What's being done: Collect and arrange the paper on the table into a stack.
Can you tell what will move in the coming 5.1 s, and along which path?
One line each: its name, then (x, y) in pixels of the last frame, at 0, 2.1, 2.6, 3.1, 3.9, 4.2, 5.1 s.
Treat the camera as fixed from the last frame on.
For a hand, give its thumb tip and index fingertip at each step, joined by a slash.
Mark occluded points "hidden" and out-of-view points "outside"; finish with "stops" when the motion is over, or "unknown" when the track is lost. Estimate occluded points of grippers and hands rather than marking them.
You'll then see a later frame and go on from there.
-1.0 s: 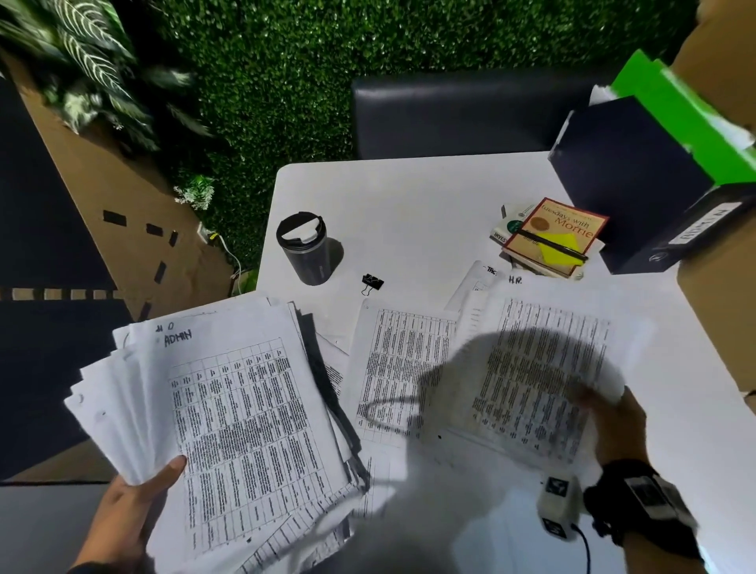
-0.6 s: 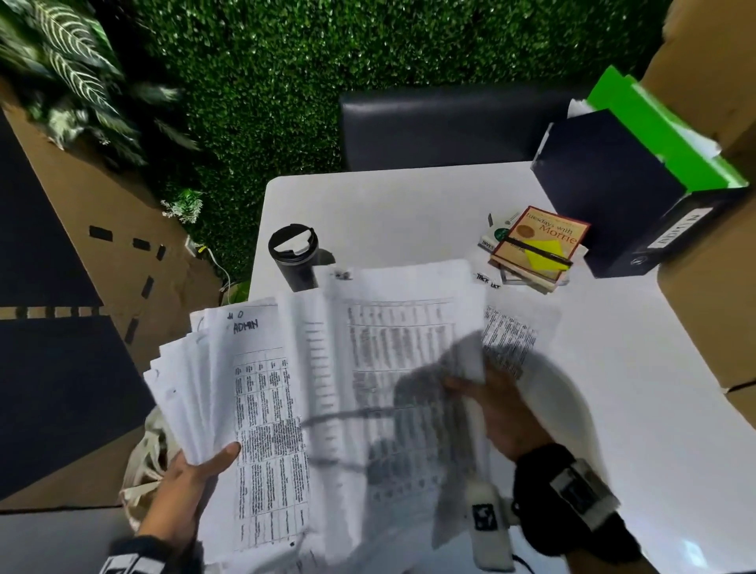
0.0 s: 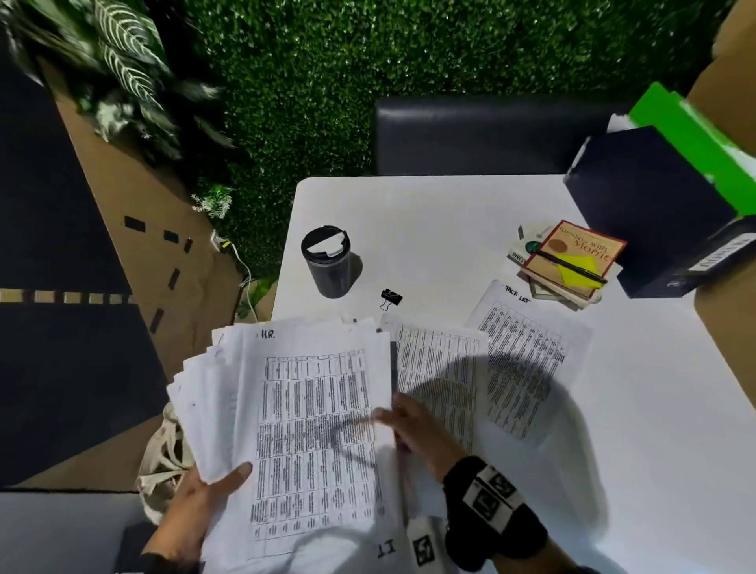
stack of printed papers: (278, 444) hidden hidden hidden (120, 493) (148, 490) (433, 414)
printed task list sheet: (522, 361) hidden hidden hidden (343, 436) (354, 435) hidden
small pile of printed sheets: (439, 373) (439, 373) (439, 373) (439, 373) (334, 476) (344, 475) hidden

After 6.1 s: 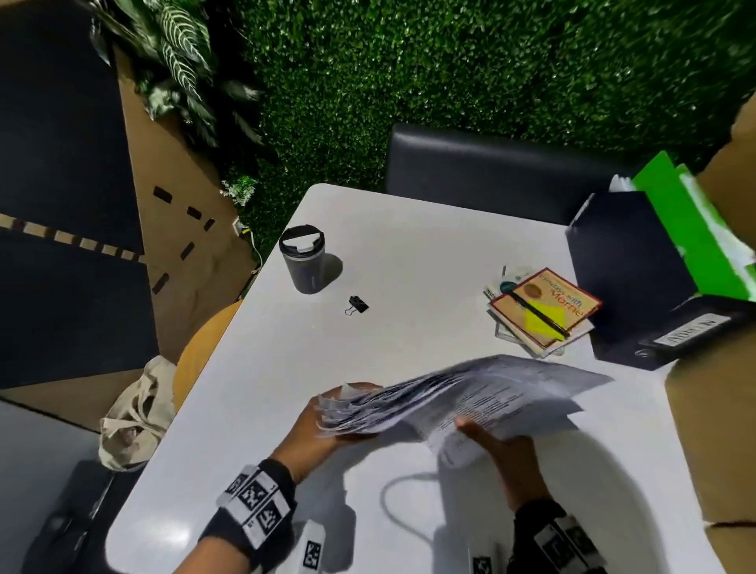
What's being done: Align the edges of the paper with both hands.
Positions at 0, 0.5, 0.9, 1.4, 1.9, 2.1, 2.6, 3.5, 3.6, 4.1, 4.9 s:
stack of printed papers: (455, 402) (432, 390) (435, 386) (419, 357) (430, 379) (420, 399) (431, 420) (427, 404) (427, 398) (418, 409) (422, 421)
left hand: (389, 431)/(385, 388) (376, 422)/(370, 383) (371, 389)/(368, 367) (342, 372)/(345, 340) (324, 386)/(320, 348) (327, 387)/(329, 362) (351, 429)/(351, 392) (359, 411)/(349, 377) (348, 401)/(341, 364) (341, 410)/(342, 383) (343, 364)/(335, 360)
right hand: (457, 423)/(471, 425) (457, 420)/(478, 384) (442, 429)/(455, 424) (503, 469)/(485, 452) (508, 427)/(515, 404) (497, 446)/(506, 427) (496, 446)/(503, 423) (484, 447)/(490, 415) (483, 441)/(497, 418) (482, 447)/(497, 426) (481, 468)/(491, 452)

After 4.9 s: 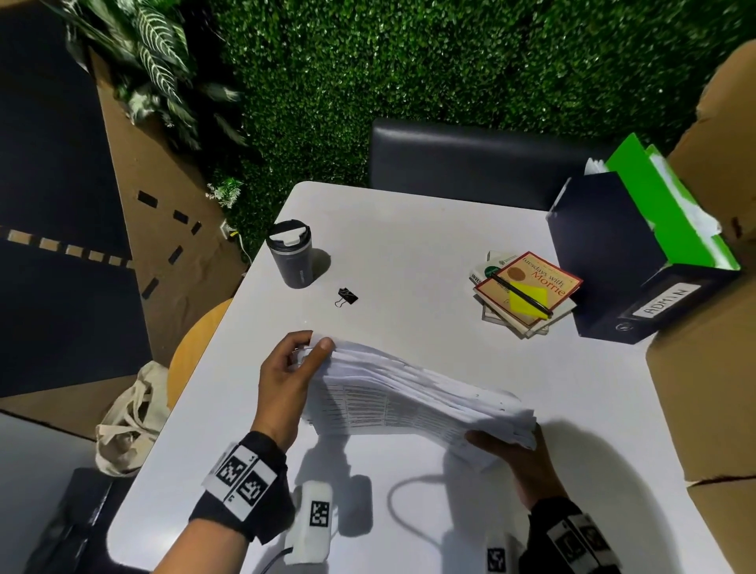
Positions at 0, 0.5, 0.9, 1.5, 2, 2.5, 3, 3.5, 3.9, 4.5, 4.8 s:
stack of printed papers: (411, 396) (413, 399) (410, 388) (404, 394) (407, 388) (403, 384) (395, 372) (400, 380) (402, 379) (414, 378) (406, 380)
left hand: (332, 345)/(324, 343) (321, 344)/(309, 353) (323, 348)/(320, 346) (306, 346)/(314, 347) (313, 361)/(323, 350) (331, 400)/(320, 363) (329, 380)/(326, 351) (334, 384)/(325, 345) (343, 373)/(332, 344) (337, 376)/(332, 359) (331, 380)/(324, 364)
right hand: (470, 439)/(478, 422) (467, 436)/(477, 419) (463, 412)/(470, 387) (462, 422)/(478, 401) (470, 420)/(476, 388) (461, 419)/(470, 394) (453, 399)/(461, 368) (478, 400)/(486, 367) (499, 387)/(496, 384) (517, 371)/(506, 375) (498, 379)/(491, 377)

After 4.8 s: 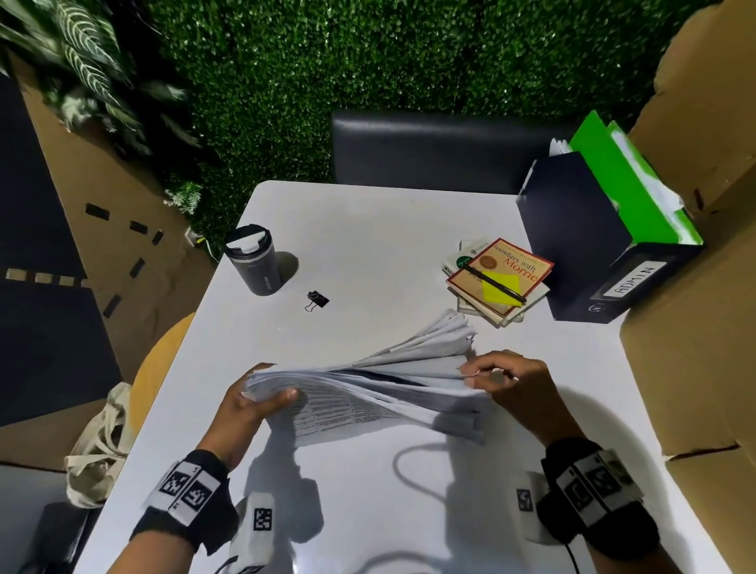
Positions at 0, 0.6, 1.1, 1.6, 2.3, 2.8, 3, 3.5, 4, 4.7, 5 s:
stack of printed papers: (376, 388) (375, 398) (345, 392) (354, 432) (366, 381) (367, 382) (368, 357) (368, 385) (343, 339) (366, 383) (378, 387)
left hand: (295, 396)/(291, 377) (293, 401)/(294, 377) (270, 371)/(275, 361) (292, 402)/(287, 397) (308, 392)/(296, 358) (307, 396)/(296, 361) (304, 376)/(291, 344) (296, 411)/(297, 398) (290, 357)/(291, 341) (320, 383)/(313, 339) (306, 354)/(300, 322)
right hand: (470, 379)/(464, 376) (461, 389)/(461, 363) (435, 395)/(438, 399) (434, 402)/(420, 414) (427, 404)/(431, 407) (430, 401)/(432, 382) (440, 390)/(442, 384) (430, 375)/(450, 412) (431, 382)/(445, 373) (406, 388)/(412, 371) (407, 399)/(419, 373)

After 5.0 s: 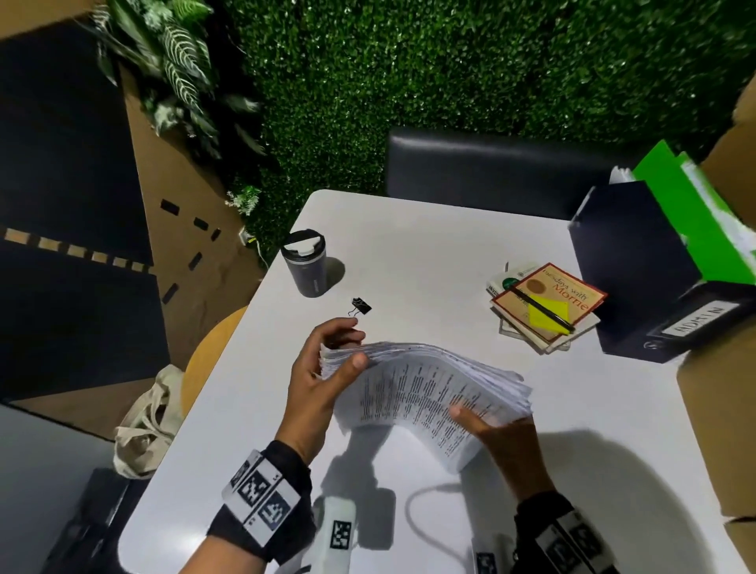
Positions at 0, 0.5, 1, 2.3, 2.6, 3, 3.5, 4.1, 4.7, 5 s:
stack of printed papers: (425, 396) (422, 394) (426, 378) (416, 380) (413, 430) (420, 382) (408, 400) (418, 386) (427, 423) (424, 413)
left hand: (365, 355)/(357, 325) (350, 338)/(344, 319) (372, 372)/(370, 355) (339, 395)/(328, 365) (318, 399)/(344, 372) (349, 376)/(350, 362) (340, 413)/(337, 388) (368, 381)/(360, 368) (387, 410)/(386, 396) (369, 404)/(364, 415)
right hand: (449, 413)/(465, 388) (456, 420)/(465, 386) (474, 383)/(477, 361) (488, 395)/(491, 367) (526, 436)/(516, 425) (473, 417)/(488, 423) (466, 424)/(474, 407) (469, 388)/(470, 392) (466, 421)/(465, 392) (454, 399)/(460, 386)

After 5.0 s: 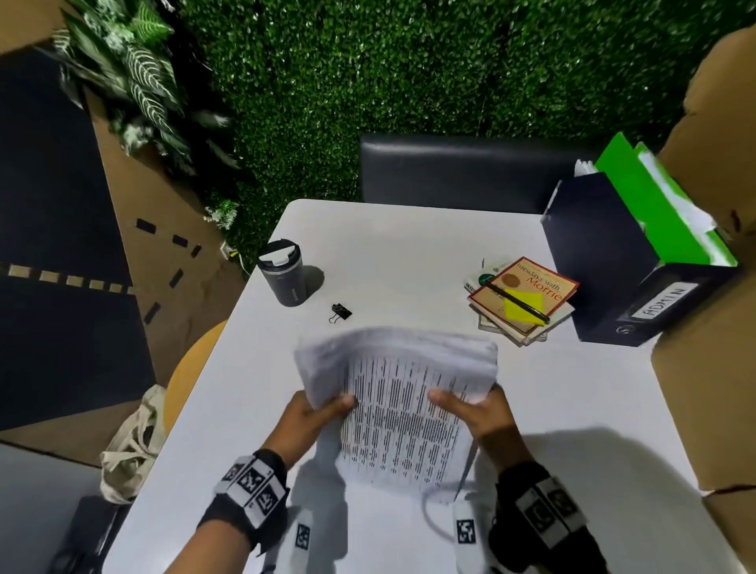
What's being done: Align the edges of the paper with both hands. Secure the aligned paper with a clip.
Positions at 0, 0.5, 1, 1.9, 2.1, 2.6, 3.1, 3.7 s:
stack of printed papers: (399, 412) (361, 441) (357, 440) (348, 429) (354, 432) (353, 433) (355, 427) (354, 426)
black binder clip: (340, 312) (340, 312) (340, 312) (339, 323) (355, 346) (358, 353) (363, 353) (365, 363)
left hand: (346, 407)/(342, 419) (315, 385)/(312, 422) (324, 374)/(323, 344) (336, 363)/(339, 359) (331, 367)/(344, 359) (344, 362)/(342, 360) (349, 364)/(352, 361) (351, 352)/(354, 347)
right hand: (426, 396)/(433, 382) (409, 397)/(411, 405) (399, 392)/(412, 423) (333, 311)/(338, 321) (342, 332)/(344, 337) (348, 356)/(356, 346) (353, 339)/(362, 345) (360, 338)/(356, 347)

